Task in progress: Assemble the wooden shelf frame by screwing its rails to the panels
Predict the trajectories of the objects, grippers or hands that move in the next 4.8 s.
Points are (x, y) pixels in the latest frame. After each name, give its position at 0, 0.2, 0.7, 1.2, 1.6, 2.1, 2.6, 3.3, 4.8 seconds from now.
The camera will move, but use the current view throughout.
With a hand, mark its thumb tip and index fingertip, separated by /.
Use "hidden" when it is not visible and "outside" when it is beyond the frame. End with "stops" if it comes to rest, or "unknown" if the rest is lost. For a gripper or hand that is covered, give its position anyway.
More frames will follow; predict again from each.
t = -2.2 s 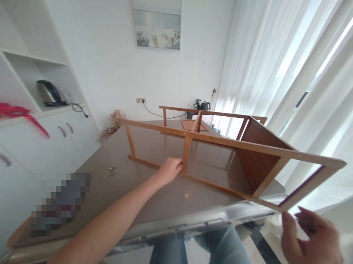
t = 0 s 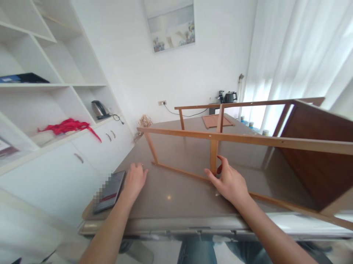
wooden shelf frame: (226, 143) (227, 142) (227, 141) (233, 140) (234, 139) (226, 142) (228, 144) (227, 143) (247, 145)
left hand: (145, 170)/(141, 170) (144, 168)/(143, 171) (163, 164)/(164, 166) (208, 146)/(212, 153) (218, 153)/(221, 158) (215, 158)/(220, 160) (221, 159)/(224, 153) (218, 160)/(221, 157) (239, 150)/(237, 136)
right hand: (209, 169)/(218, 158) (209, 170)/(218, 159) (211, 173)/(217, 158) (230, 177)/(229, 161) (220, 170)/(217, 159) (218, 173)/(216, 169) (225, 177)/(222, 168) (223, 175)/(221, 165) (251, 160)/(245, 157)

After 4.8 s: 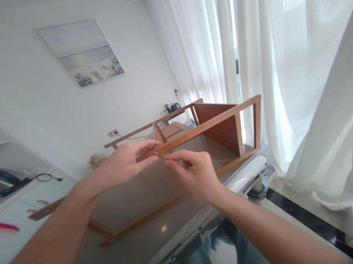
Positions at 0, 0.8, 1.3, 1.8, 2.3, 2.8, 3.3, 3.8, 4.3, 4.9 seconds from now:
wooden shelf frame: (168, 149) (164, 147) (163, 146) (164, 145) (163, 145) (164, 145) (163, 145) (161, 144) (157, 145) (154, 149)
small metal screw: (163, 156) (155, 156) (155, 155) (156, 155) (155, 154) (156, 154) (156, 153) (156, 152) (158, 149) (158, 152)
right hand: (169, 161)/(165, 161) (161, 156)/(154, 157) (161, 155)/(156, 157) (160, 156)/(154, 159) (160, 154)/(155, 157) (161, 155)/(154, 156) (161, 152)/(157, 156) (160, 152)/(158, 158) (162, 153)/(156, 154) (160, 153)/(159, 155)

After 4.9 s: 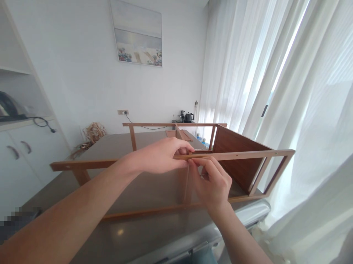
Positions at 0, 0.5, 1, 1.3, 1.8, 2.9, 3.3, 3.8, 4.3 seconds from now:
metal hex key: hidden hidden (214, 176) (219, 172) (219, 175) (197, 165) stops
right hand: (194, 162)/(192, 163) (194, 161)/(192, 163) (203, 167)/(201, 160) (218, 174)/(216, 166) (216, 180)/(211, 174) (200, 175)/(195, 164) (200, 174)/(195, 163) (200, 176)/(190, 166) (203, 170)/(200, 169)

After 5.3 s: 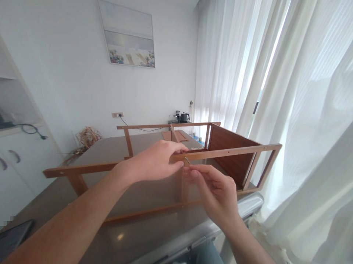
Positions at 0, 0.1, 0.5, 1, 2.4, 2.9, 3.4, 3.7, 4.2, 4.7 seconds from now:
wooden shelf frame: (183, 155) (182, 155) (175, 156) (177, 155) stops
left hand: (184, 160)/(189, 150) (180, 161)/(190, 146) (172, 186)/(167, 189) (187, 192)/(179, 188) (188, 195)/(185, 182) (188, 193)/(187, 180) (189, 191)/(189, 178) (189, 191)/(188, 180) stops
right hand: (193, 175)/(188, 170) (194, 176)/(188, 169) (192, 178)/(189, 169) (193, 175)/(188, 170) (192, 175)/(189, 167) (190, 181)/(183, 170) (191, 180)/(182, 172) (192, 175)/(186, 170) (195, 171)/(187, 161) (200, 174)/(194, 167)

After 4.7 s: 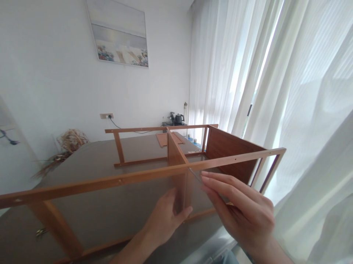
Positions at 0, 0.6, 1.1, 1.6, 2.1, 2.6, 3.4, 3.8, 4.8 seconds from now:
left hand: (191, 207)/(187, 192) (191, 207)/(189, 190) (190, 207)/(191, 191) (190, 208)/(188, 194) (190, 208)/(188, 192) (190, 207)/(190, 192) (190, 207)/(183, 191) (192, 201)/(182, 192) (191, 199)/(182, 193)
right hand: (209, 191)/(204, 183) (198, 193)/(197, 189) (200, 198)/(197, 189) (202, 185)/(201, 180) (205, 195)/(195, 189) (201, 197)/(195, 187) (205, 191)/(204, 186) (205, 189)/(205, 190) (204, 191)/(203, 191)

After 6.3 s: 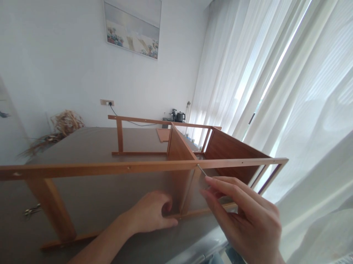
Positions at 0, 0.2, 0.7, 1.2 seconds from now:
right hand: (210, 194)/(207, 183) (210, 190)/(207, 185) (213, 184)/(212, 174) (210, 188)/(210, 175)

